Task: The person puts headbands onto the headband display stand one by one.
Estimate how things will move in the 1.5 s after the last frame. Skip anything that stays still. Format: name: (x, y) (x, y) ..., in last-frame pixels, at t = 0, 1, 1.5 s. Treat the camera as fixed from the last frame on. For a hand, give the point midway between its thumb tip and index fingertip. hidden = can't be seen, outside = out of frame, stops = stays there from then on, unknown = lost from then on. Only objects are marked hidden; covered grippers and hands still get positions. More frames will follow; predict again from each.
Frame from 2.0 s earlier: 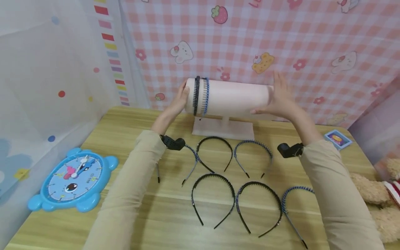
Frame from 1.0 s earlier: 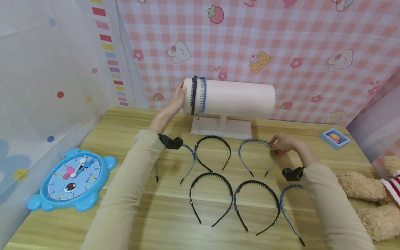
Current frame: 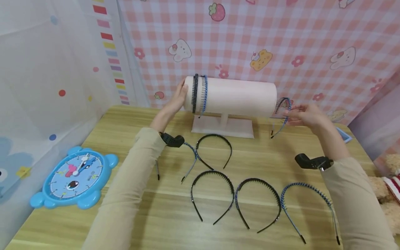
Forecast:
blue toothed headband: (282, 115) (268, 99) hidden
right hand: (280, 112) (269, 92) unknown

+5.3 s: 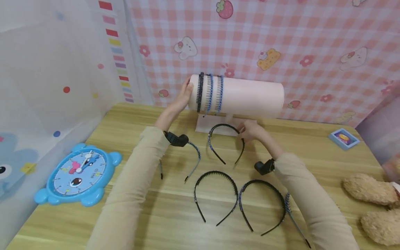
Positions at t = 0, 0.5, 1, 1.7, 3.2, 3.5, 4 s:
black headband with blue decoration: (226, 142) (257, 140) (281, 122) (282, 106) (266, 99) (255, 97) hidden
right hand: (235, 133) (267, 131) (284, 119) (274, 101) (260, 94) (249, 93) unknown

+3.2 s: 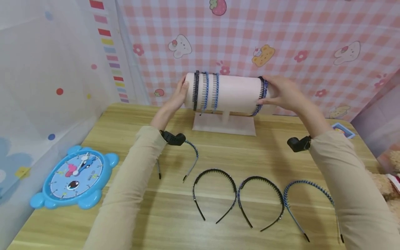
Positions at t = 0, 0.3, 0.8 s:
black headband with blue decoration: (262, 96) (251, 95) hidden
right hand: (256, 91) (245, 91) unknown

